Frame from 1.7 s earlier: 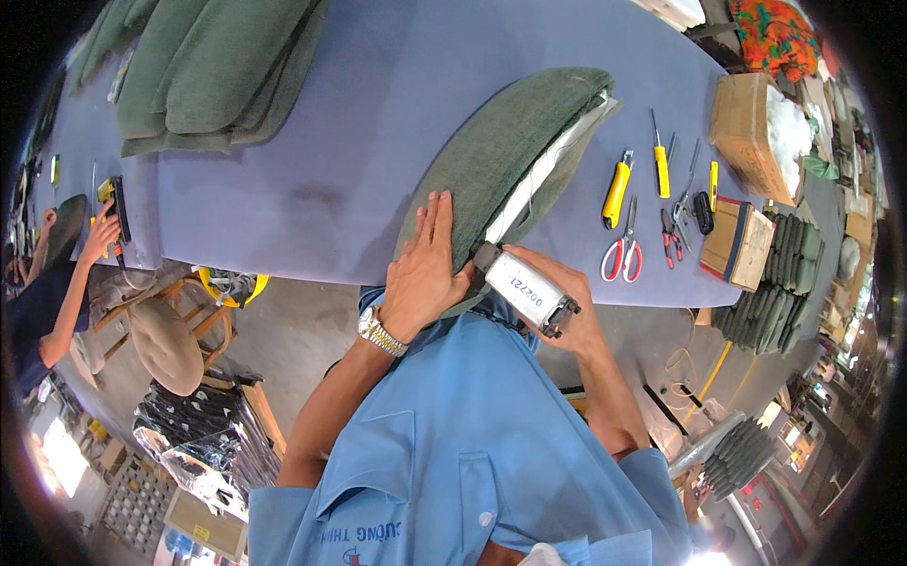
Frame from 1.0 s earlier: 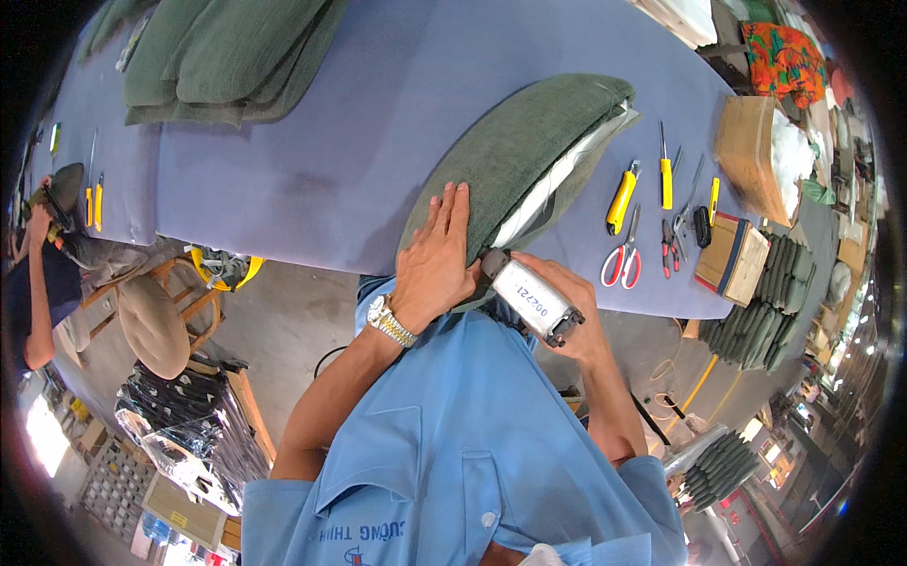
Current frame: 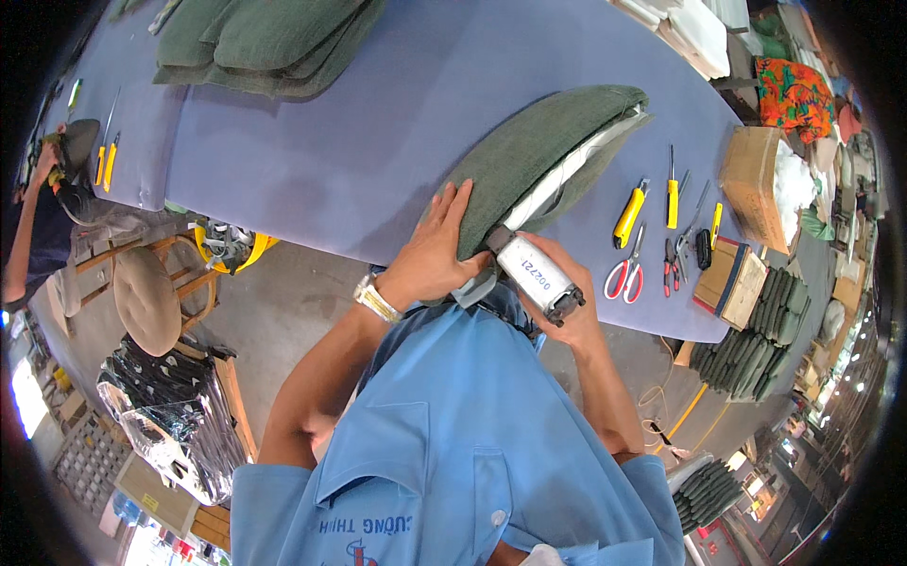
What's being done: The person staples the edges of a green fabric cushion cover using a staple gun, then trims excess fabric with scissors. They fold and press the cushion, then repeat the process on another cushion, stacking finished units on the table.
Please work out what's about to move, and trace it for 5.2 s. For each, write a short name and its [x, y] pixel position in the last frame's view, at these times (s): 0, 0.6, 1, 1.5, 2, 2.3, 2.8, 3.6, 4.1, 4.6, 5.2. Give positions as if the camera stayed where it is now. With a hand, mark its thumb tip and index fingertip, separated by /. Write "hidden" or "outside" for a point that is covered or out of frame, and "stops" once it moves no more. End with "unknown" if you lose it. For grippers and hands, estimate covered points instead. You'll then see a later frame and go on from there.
green fabric cushion: [527, 170] [528, 173] [527, 174] [521, 180] [518, 182] [523, 178] [518, 166] [514, 169] [521, 181] [517, 179] [509, 179]
silver pneumatic staple gun: [536, 275] [532, 292] [531, 292] [531, 305] [550, 293] [542, 285] [513, 282] [504, 287] [523, 286] [522, 295] [508, 297]
left hand: [488, 262]/[464, 182] [475, 267]/[460, 189] [473, 268]/[466, 188] [471, 272]/[466, 195] [486, 269]/[499, 203] [474, 279]/[449, 205] [442, 253]/[430, 184] [444, 260]/[437, 188] [462, 280]/[446, 220] [457, 281]/[463, 231] [457, 278]/[461, 230]
right hand: [521, 289]/[521, 237] [518, 313]/[518, 250] [516, 319]/[520, 249] [512, 315]/[514, 258] [527, 310]/[526, 261] [518, 300]/[514, 251] [496, 301]/[494, 245] [486, 303]/[484, 246] [502, 305]/[505, 252] [497, 309]/[499, 260] [490, 308]/[487, 259]

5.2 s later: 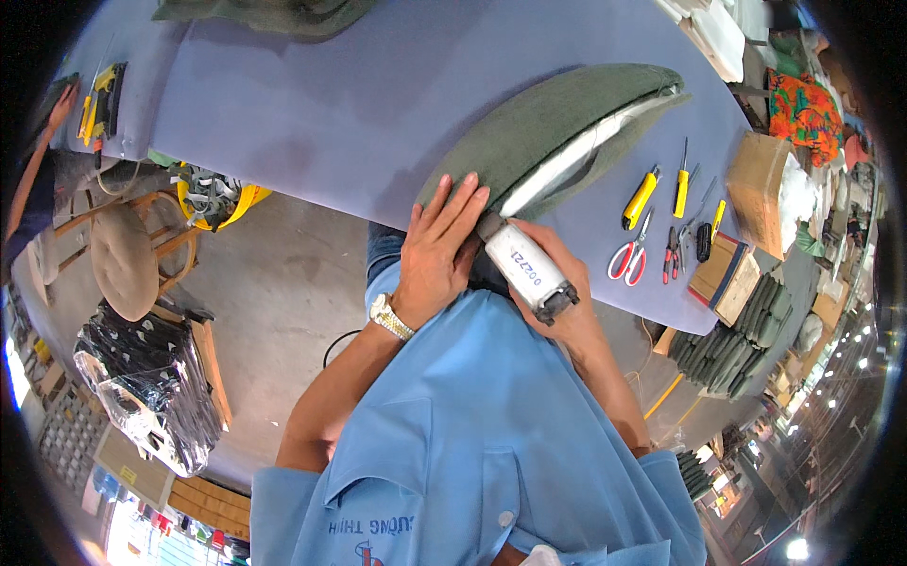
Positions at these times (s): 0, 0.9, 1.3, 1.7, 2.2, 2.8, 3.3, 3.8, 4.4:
green fabric cushion: [543, 144] [551, 154] [547, 155] [548, 156] [550, 154] [550, 157] [541, 150] [497, 85] [473, 98]
silver pneumatic staple gun: [527, 267] [534, 277] [531, 279] [530, 280] [527, 284] [579, 221] stops
left hand: [475, 243]/[488, 191] [474, 252]/[476, 188] [477, 247]/[469, 181] [473, 248]/[470, 181] [472, 257]/[465, 184] [486, 243]/[464, 170] [454, 171]/[446, 143] [401, 135]/[384, 145] [405, 96]/[406, 114]
right hand: [512, 277]/[515, 225] [512, 291]/[514, 235] [513, 290]/[518, 239] [512, 290]/[517, 239] [509, 296]/[515, 245] [589, 199]/[614, 180] [564, 150]/[584, 143] [564, 131]/[572, 120] [447, 127]/[502, 113]

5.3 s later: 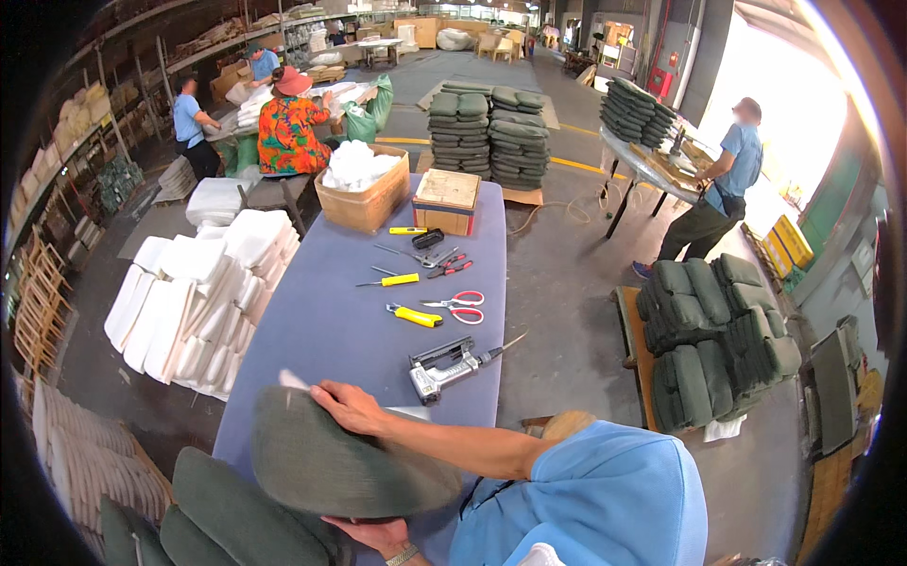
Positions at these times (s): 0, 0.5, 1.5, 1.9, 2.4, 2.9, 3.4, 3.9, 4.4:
green fabric cushion: [351, 460] [361, 454] [361, 450] [372, 437] [380, 448] [382, 438] [371, 419] [381, 433] [380, 436]
large yellow utility knife: [415, 316] [415, 316] [415, 316] [415, 316] [415, 316] [407, 317] [402, 346] [406, 379] [367, 363]
left hand: [321, 519]/[336, 486] [353, 485]/[348, 457] [370, 471]/[373, 458] [388, 462]/[385, 446] [386, 473]/[387, 470] [394, 468]/[387, 471] [337, 435]/[306, 437] [295, 413]/[284, 425] [291, 425]/[293, 433]
right hand: [312, 392]/[316, 397] [370, 469]/[356, 443] [397, 464]/[383, 432] [419, 443]/[395, 414] [403, 401]/[390, 395] [417, 339]/[409, 321] [392, 339]/[388, 347] [392, 383]/[390, 384] [352, 371]/[355, 373]

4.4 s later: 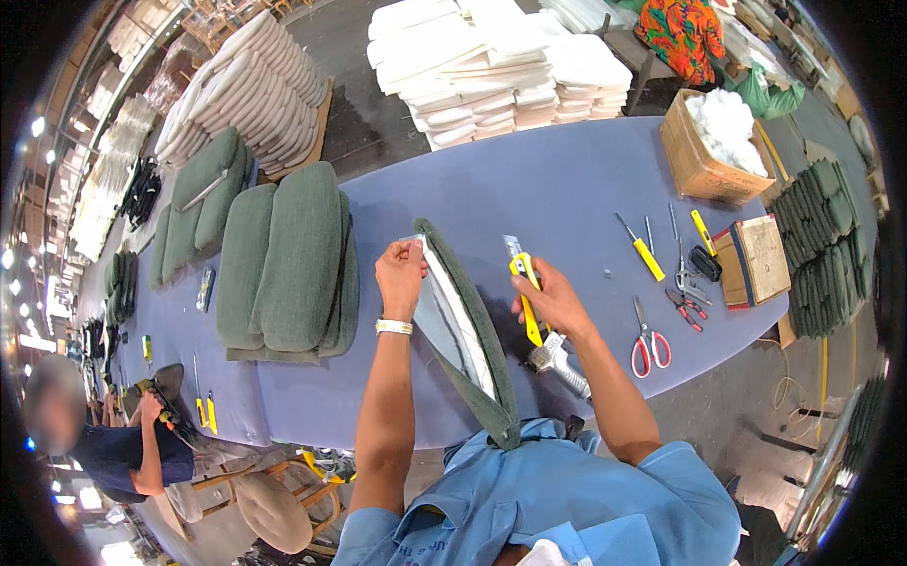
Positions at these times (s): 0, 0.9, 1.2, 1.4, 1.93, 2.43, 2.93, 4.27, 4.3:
large yellow utility knife: [527, 294] [465, 263] [463, 258] [465, 257] [476, 273] [502, 313] [510, 327] [514, 335] [516, 339]
thin strip of green fabric: hidden hidden hidden hidden hidden hidden [453, 261] [451, 286] [450, 287]
left hand: [421, 243]/[417, 246] [425, 241]/[424, 250] [426, 240]/[425, 250] [426, 239]/[425, 249] [426, 239]/[423, 249] [430, 245]/[426, 254] [453, 241]/[451, 248] [466, 256]/[453, 262] [467, 257]/[453, 262]
right hand: [513, 277]/[516, 278] [449, 256]/[461, 251] [449, 255]/[459, 255] [449, 255]/[461, 249] [461, 272]/[478, 275] [483, 305]/[498, 294] [492, 318]/[503, 307] [496, 329]/[509, 321] [497, 333]/[510, 325]

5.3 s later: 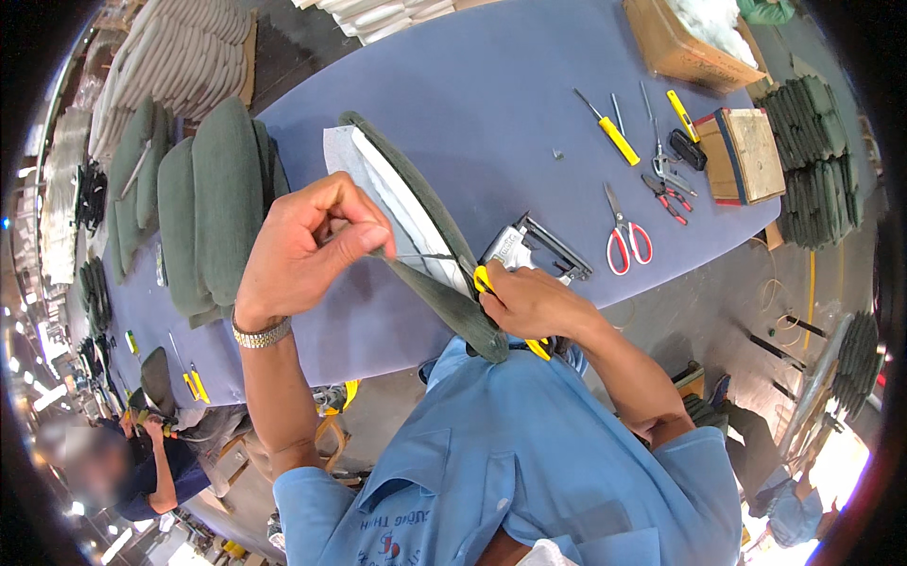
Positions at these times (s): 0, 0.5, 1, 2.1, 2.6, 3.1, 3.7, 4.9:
large yellow utility knife: [510, 308] [506, 311] [506, 312] [519, 350] [539, 374] [548, 381] [494, 292] [478, 279]
thin strip of green fabric: [414, 256] [444, 258] [435, 277] [440, 277] [441, 282] [432, 279] [429, 265] [426, 263]
left hand: [382, 227]/[362, 236] [442, 241]/[410, 241] [435, 258]/[425, 283] [429, 256]/[422, 282] [424, 256]/[413, 283] [421, 267]/[407, 295] [409, 249]/[409, 279] [407, 237]/[411, 265]
right hand: [487, 300]/[502, 286] [487, 304]/[502, 292] [485, 299]/[493, 286] [493, 341]/[508, 325] [513, 369]/[526, 350] [521, 380]/[530, 360] [472, 281]/[481, 267] [455, 276]/[462, 264]

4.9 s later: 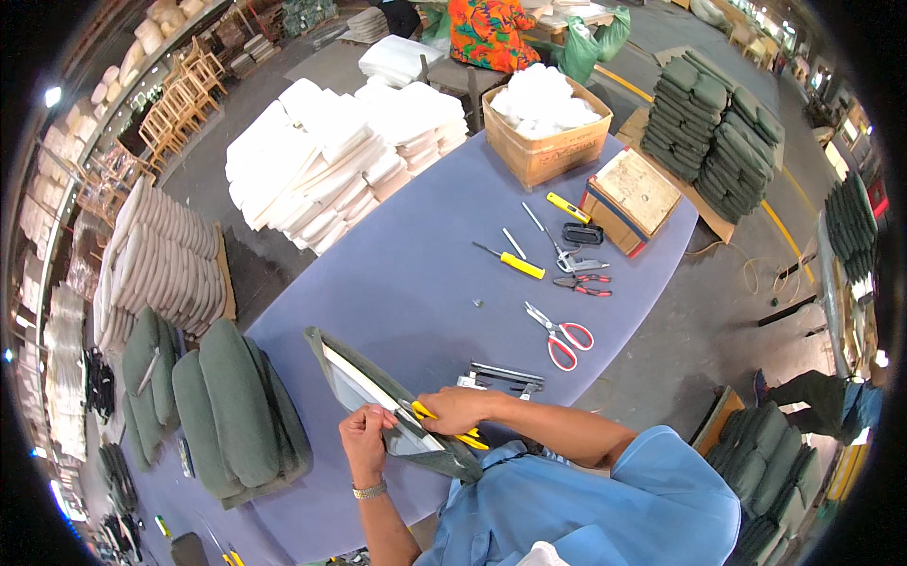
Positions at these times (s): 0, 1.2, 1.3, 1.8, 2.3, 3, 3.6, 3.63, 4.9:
green fabric cushion: [385, 406] [387, 405] [386, 405] [389, 409] [378, 413] [378, 413] [378, 413] [378, 413] [386, 432]
large yellow utility knife: [445, 423] [441, 420] [446, 423] [464, 437] [495, 328] [470, 339] stops
thin strip of green fabric: [397, 422] [387, 409] [386, 410] [373, 403] [380, 427] [407, 393] [414, 397] [415, 397] [406, 497]
left hand: [376, 407]/[386, 426] [360, 397]/[369, 422] [358, 397]/[368, 422] [330, 402]/[344, 429] [341, 432]/[366, 451] [395, 430]/[409, 432] [409, 421]/[414, 413] [409, 419]/[414, 412] [404, 502]/[395, 494]
right hand: [424, 425]/[430, 416] [415, 425]/[421, 418] [417, 428]/[424, 423] [438, 452]/[442, 452] [485, 339]/[484, 313] [422, 372]/[394, 366] [419, 392]/[409, 382] [419, 393]/[407, 381] [448, 422]/[416, 387]

